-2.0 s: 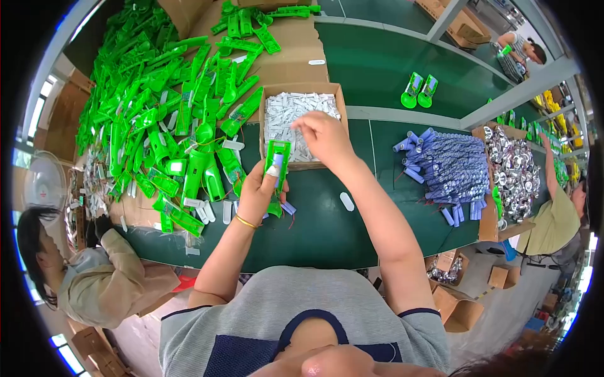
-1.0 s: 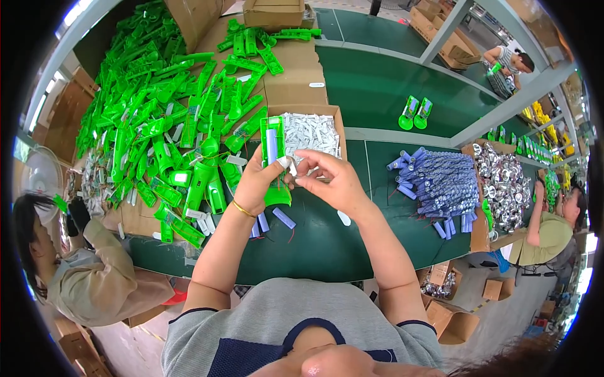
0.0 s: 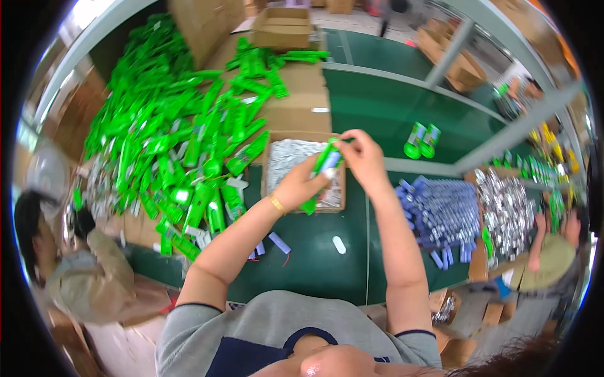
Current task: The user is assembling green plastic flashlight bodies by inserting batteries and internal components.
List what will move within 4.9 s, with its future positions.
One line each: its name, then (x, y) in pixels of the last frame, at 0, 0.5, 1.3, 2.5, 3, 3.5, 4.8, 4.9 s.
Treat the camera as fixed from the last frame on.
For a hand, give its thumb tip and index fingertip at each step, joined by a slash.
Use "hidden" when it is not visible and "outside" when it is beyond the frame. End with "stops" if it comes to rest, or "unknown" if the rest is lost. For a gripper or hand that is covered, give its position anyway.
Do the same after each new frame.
green flashlight body: (325, 168) (396, 136) (407, 146) stops
green flashlight body: hidden hidden (237, 178) (242, 212) (273, 229) (263, 221) (298, 176) (300, 173)
purple battery with wires: (331, 161) (403, 127) (408, 148) stops
purple battery with wires: (279, 242) (279, 242) (279, 242) (278, 238) (279, 227) (263, 212) (304, 176) (305, 173)
left hand: (331, 173)/(332, 158) (190, 176)/(187, 164) (212, 164)/(243, 155) (247, 226)/(246, 207) (275, 246)/(274, 213) (265, 220)/(270, 218) (301, 189)/(299, 172) (302, 186)/(300, 170)
right hand: (338, 145)/(343, 142) (409, 114)/(408, 115) (244, 215)/(243, 204) (283, 247)/(281, 235) (279, 231)/(281, 212) (296, 203)/(297, 190) (311, 162)/(319, 159) (313, 158)/(323, 153)

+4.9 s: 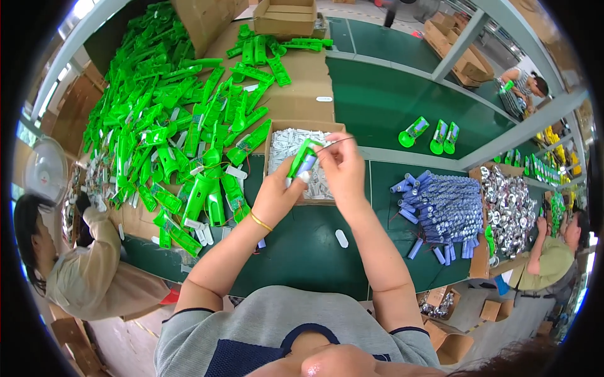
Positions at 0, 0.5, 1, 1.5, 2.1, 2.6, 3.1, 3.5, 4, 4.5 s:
green flashlight body: (301, 164) (372, 114) (408, 129) stops
green flashlight body: hidden hidden (182, 190) (265, 212) (290, 226) (287, 204) (294, 224) (298, 209) (310, 208) (312, 215)
purple battery with wires: (307, 164) (384, 104) (414, 125) stops
purple battery with wires: hidden hidden hidden (415, 250) (415, 250) (415, 250) (415, 250) (415, 250) (415, 250) (400, 237)
left hand: (303, 178)/(302, 161) (259, 146)/(253, 129) (192, 207)/(178, 184) (270, 226)/(261, 199) (291, 247)/(300, 218) (287, 225)/(286, 199) (280, 225)/(287, 194) (296, 228)/(286, 193) (308, 224)/(311, 202) (311, 230)/(317, 207)
right hand: (315, 148)/(326, 143) (391, 89)/(389, 89) (411, 101)/(416, 93) (276, 167)/(258, 171) (291, 186)/(284, 175) (305, 189)/(307, 175) (304, 213)/(297, 200) (309, 216)/(325, 188) (312, 239)/(321, 218) (395, 243)/(403, 236)

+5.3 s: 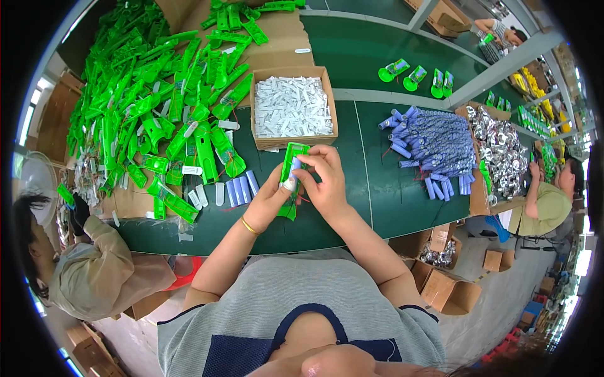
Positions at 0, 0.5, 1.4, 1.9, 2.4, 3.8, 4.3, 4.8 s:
green flashlight body: (292, 177) (265, 163) (285, 122) (293, 95) (309, 78) (387, 71) stops
green flashlight body: hidden hidden hidden hidden hidden (242, 113) (237, 113) (274, 134)
purple battery with wires: (294, 170) (263, 153) (287, 117) (295, 87) (315, 76) (392, 66) stops
left hand: (294, 183)/(296, 161) (264, 162)/(268, 155) (290, 124)/(287, 107) (305, 94)/(301, 76) (317, 82)/(310, 67) (244, 122)/(249, 105) (247, 124)/(251, 109) (277, 154)/(266, 131)
right hand: (294, 173)/(302, 158) (290, 126)/(285, 124) (304, 110)/(307, 104) (319, 91)/(322, 84) (326, 51)/(334, 48) (263, 121)/(250, 134) (289, 179)/(287, 174) (313, 125)/(314, 122)

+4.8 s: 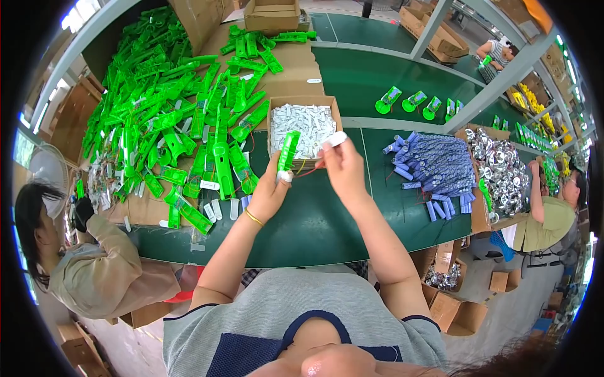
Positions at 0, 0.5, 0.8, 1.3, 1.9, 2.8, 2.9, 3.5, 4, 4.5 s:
green flashlight body: (287, 156) (298, 160) (301, 172) (316, 177) (303, 170) (335, 169) (339, 170) (326, 164) (317, 168) (313, 178)
purple battery with wires: (412, 186) (412, 186) (412, 186) (412, 186) (412, 186) (412, 186) (412, 186) (412, 186) (359, 155) (317, 170)
left hand: (290, 174)/(279, 153) (296, 174)/(295, 156) (296, 171)/(303, 154) (307, 183)/(312, 163) (293, 169)/(303, 160) (311, 182)/(310, 158) (317, 185)/(315, 161) (324, 171)/(329, 162) (317, 177)/(321, 163) (314, 188)/(318, 165)
right hand: (323, 149)/(324, 146) (320, 149)/(319, 132) (313, 162)/(307, 153) (323, 161)/(317, 143) (323, 185)/(321, 186) (323, 183)/(339, 164) (333, 180)/(345, 164) (370, 168)/(372, 160) (360, 154)/(363, 141) (319, 174)/(323, 158)

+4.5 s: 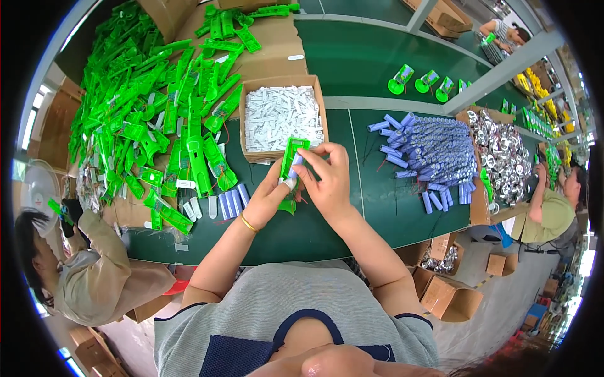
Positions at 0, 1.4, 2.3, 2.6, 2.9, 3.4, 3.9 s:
green flashlight body: (292, 172) (259, 141) (287, 118) (301, 84) (374, 75) stops
green flashlight body: (224, 108) (224, 108) (224, 108) (224, 108) (230, 107) (209, 80) (208, 80)
purple battery with wires: (295, 165) (257, 128) (292, 112) (307, 70) (378, 64) (382, 69) (382, 69)
left hand: (294, 183)/(298, 156) (273, 146)/(271, 132) (293, 128)/(290, 110) (280, 91)/(281, 79) (220, 117)/(211, 116) (218, 103)/(222, 94) (200, 105)/(227, 84)
right hand: (299, 168)/(301, 150) (283, 169)/(276, 155) (300, 95)/(307, 84) (318, 51)/(315, 49) (381, 52)/(379, 52) (271, 79)/(268, 65) (270, 167)/(267, 163)

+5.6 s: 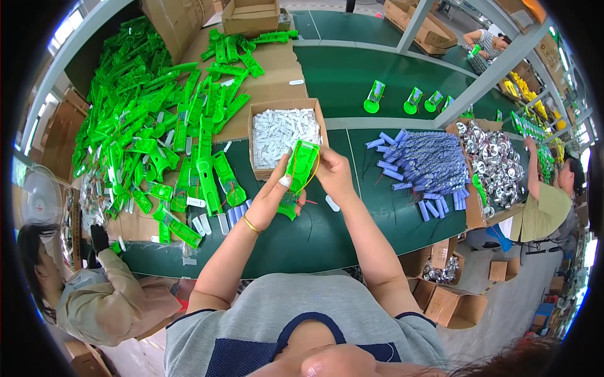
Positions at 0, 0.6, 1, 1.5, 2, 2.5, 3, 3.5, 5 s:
green flashlight body: (298, 175) (295, 185) (271, 181) (259, 191) (208, 195) (247, 196) (268, 198) (262, 181) (259, 140)
purple battery with wires: (251, 208) (251, 208) (251, 208) (252, 208) (252, 208) (269, 198) (270, 193) (265, 180) (259, 132)
left hand: (289, 176)/(288, 155) (291, 193)/(286, 169) (275, 192)/(268, 170) (260, 200)/(262, 183) (212, 203)/(211, 188) (255, 209)/(247, 184) (272, 208)/(272, 184) (269, 191)/(266, 174) (272, 146)/(267, 135)
right hand: (310, 160)/(305, 148) (304, 171)/(299, 155) (281, 193)/(287, 169) (268, 211)/(264, 194) (254, 212)/(257, 201) (274, 202)/(268, 181) (277, 200)/(270, 177) (263, 182)/(262, 155) (286, 150)/(286, 141)

